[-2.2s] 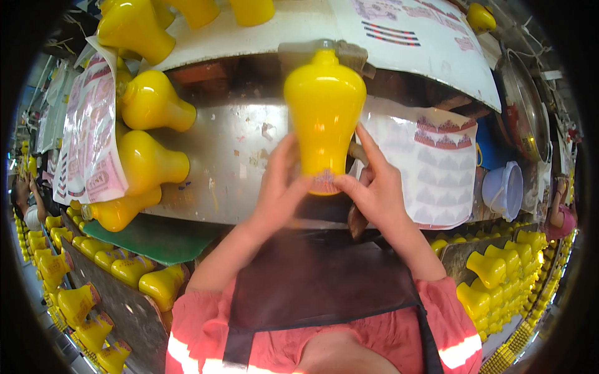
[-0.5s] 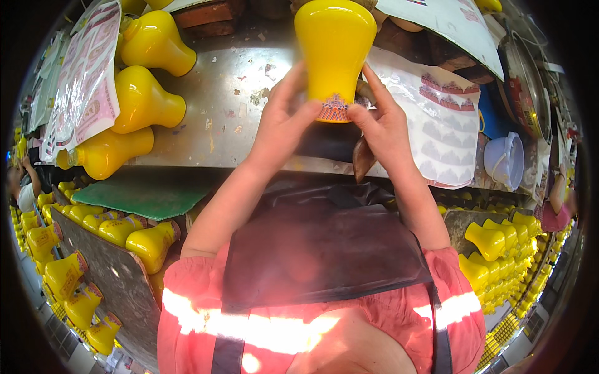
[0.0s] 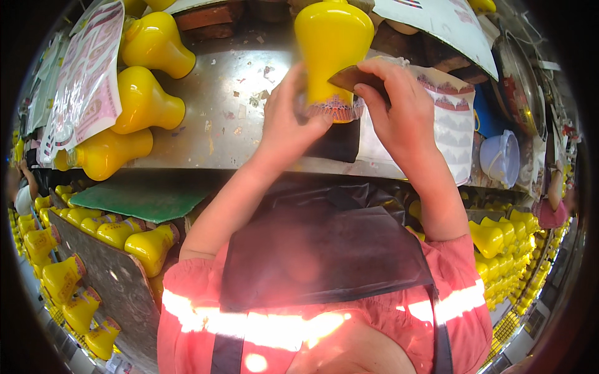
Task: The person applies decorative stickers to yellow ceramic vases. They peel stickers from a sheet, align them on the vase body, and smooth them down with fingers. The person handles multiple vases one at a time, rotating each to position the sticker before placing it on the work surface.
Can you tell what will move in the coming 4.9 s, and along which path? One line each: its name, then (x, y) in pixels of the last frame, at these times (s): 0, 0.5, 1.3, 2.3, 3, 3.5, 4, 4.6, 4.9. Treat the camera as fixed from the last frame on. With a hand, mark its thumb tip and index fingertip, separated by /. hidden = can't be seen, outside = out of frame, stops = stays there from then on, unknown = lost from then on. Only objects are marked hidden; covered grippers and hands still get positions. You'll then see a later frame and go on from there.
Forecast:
yellow ceramic vase with patterned band: (334, 54) (334, 53) (334, 51) (336, 52) (333, 51) (334, 51) (339, 50) (341, 46) (342, 45)
flat brown scraper: (354, 80) (368, 92) (372, 91) (325, 94) (332, 186) (359, 162) (347, 151) (351, 155) (353, 157)
left hand: (328, 116)/(304, 67) (318, 109)/(304, 63) (297, 103)/(300, 60) (295, 117)/(304, 92) (321, 140)/(310, 98) (321, 142)/(311, 101) (324, 140)/(306, 96) (330, 132)/(312, 89) (333, 131)/(316, 86)
right hand: (358, 98)/(355, 75) (368, 102)/(374, 80) (369, 99)/(373, 79) (341, 101)/(328, 78) (344, 150)/(355, 107) (363, 127)/(383, 83) (329, 111)/(371, 54) (341, 106)/(372, 55) (341, 104)/(371, 56)

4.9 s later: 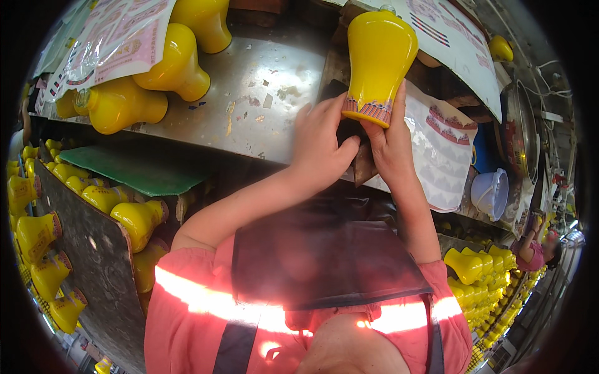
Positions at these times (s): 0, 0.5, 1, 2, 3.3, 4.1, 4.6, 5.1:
yellow ceramic vase with patterned band: (378, 63) (378, 62) (374, 59) (369, 65) stops
flat brown scraper: (365, 165) (369, 167) (365, 166) (380, 171) (381, 172) (375, 161) (369, 163) (367, 181)
left hand: (353, 138)/(346, 94) (352, 141)/(352, 104) (355, 133)/(350, 99) (353, 115)/(353, 65) (346, 123)/(350, 63) (350, 106)/(340, 67) (350, 102)/(339, 68) (343, 103)/(337, 69)
right hand: (364, 115)/(400, 79) (364, 118)/(403, 77) (362, 114)/(400, 75) (371, 121)/(391, 98) (379, 122)/(376, 97) (367, 107)/(369, 86) (369, 110)/(371, 84) (371, 132)/(369, 107)

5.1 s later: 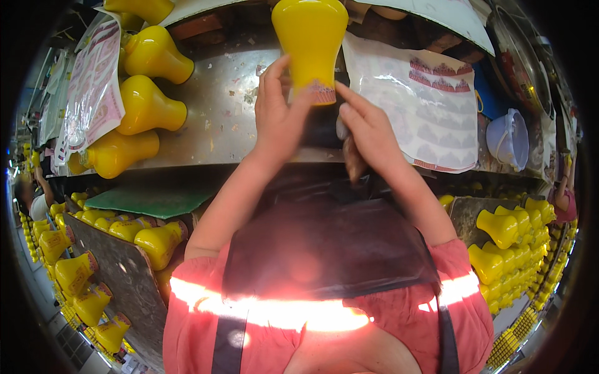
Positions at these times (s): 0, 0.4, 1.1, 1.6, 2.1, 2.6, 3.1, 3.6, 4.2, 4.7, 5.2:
flat brown scraper: (354, 159) (330, 180) (340, 169) (337, 150) (361, 143) (353, 146) (351, 146) (344, 147) (345, 148) (356, 143) (346, 146)
left hand: (301, 89)/(286, 58) (304, 90)/(287, 57) (303, 103)/(292, 64) (307, 94)/(291, 59) (307, 91)/(288, 55) (310, 91)/(287, 53) (308, 89)/(285, 54) (310, 82)/(287, 51) (308, 88)/(287, 53) stops
right hand: (341, 107)/(336, 83) (327, 138)/(327, 88) (332, 117)/(337, 73) (313, 98)/(338, 66) (335, 86)/(332, 66) (330, 90)/(329, 64) (329, 89)/(329, 63) (315, 92)/(331, 67) (316, 96)/(328, 71) (327, 87)/(332, 67) (324, 95)/(331, 70)

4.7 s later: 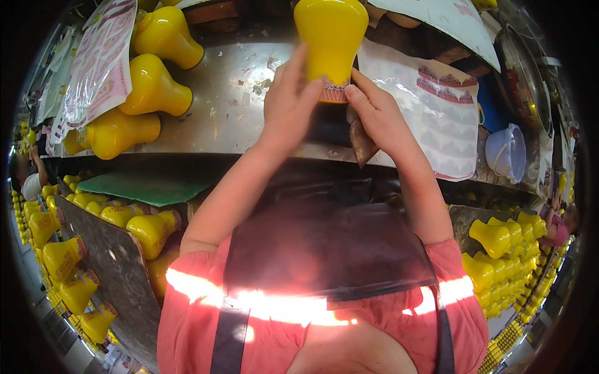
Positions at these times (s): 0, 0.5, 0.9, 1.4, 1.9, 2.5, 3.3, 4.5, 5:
flat brown scraper: (362, 143) (352, 145) (366, 131) (353, 65) (336, 70) (349, 87) (359, 136) (351, 75) (322, 60)
left hand: (321, 84)/(303, 48) (320, 87)/(303, 50) (339, 98)/(304, 48) (343, 108)/(305, 50) (331, 106)/(308, 48) (330, 102)/(306, 45) (319, 92)/(299, 44) (341, 102)/(301, 43) (340, 105)/(308, 45)
right hand: (340, 85)/(345, 66) (335, 93)/(343, 69) (358, 75)/(349, 68) (357, 73)/(357, 52) (349, 74)/(337, 52) (356, 86)/(358, 64) (339, 86)/(340, 72) (357, 80)/(359, 59) (333, 84)/(321, 59)

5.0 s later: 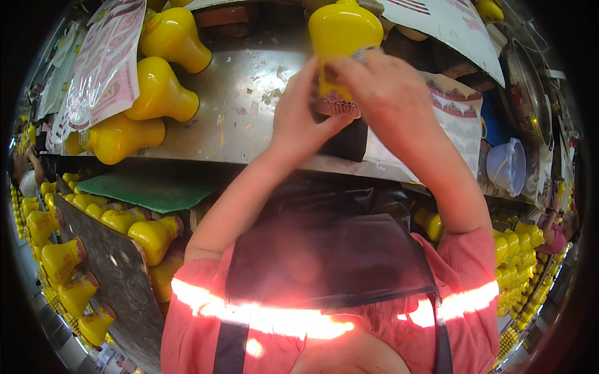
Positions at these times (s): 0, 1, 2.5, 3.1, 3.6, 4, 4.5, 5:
flat brown scraper: (337, 75) (375, 87) (343, 96) (369, 98) (359, 96) (373, 119) (356, 106) (363, 149)
left hand: (349, 118)/(321, 57) (335, 110)/(322, 54) (340, 107)/(313, 55) (341, 110)/(328, 48) (342, 112)/(318, 47) (338, 112)/(330, 56) (338, 111)/(321, 48) (336, 99)/(316, 52)
right hand: (345, 99)/(336, 74) (367, 99)/(374, 78) (352, 94)/(354, 72) (370, 101)/(376, 80) (362, 100)/(367, 80) (372, 106)/(381, 92) (372, 105)/(370, 85) (346, 103)/(356, 79)

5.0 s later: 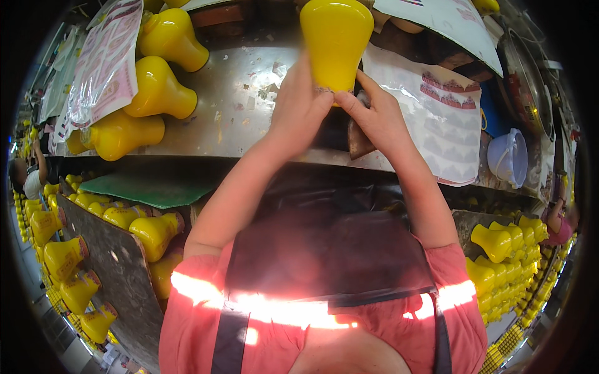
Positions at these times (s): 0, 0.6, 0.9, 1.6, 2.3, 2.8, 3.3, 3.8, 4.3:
yellow ceramic vase with patterned band: (335, 47) (337, 45) (339, 42) (338, 34) (337, 35) (340, 36) (340, 37) (335, 47) (337, 47)
flat brown scraper: (359, 140) (366, 139) (366, 138) (333, 77) (340, 77) (363, 74) (353, 94) (362, 89) (337, 84)
left hand: (331, 92)/(309, 46) (332, 95)/(309, 52) (337, 99)/(307, 55) (341, 89)/(312, 47) (342, 89)/(313, 47) (344, 98)/(327, 46) (348, 103)/(318, 45) (332, 107)/(315, 52) (336, 100)/(322, 50)
right hand: (340, 95)/(351, 71) (338, 95)/(347, 72) (341, 100)/(351, 72) (349, 77)/(337, 58) (354, 79)/(343, 56) (368, 81)/(364, 56) (364, 95)/(359, 89) (364, 110)/(362, 96) (349, 93)/(339, 73)

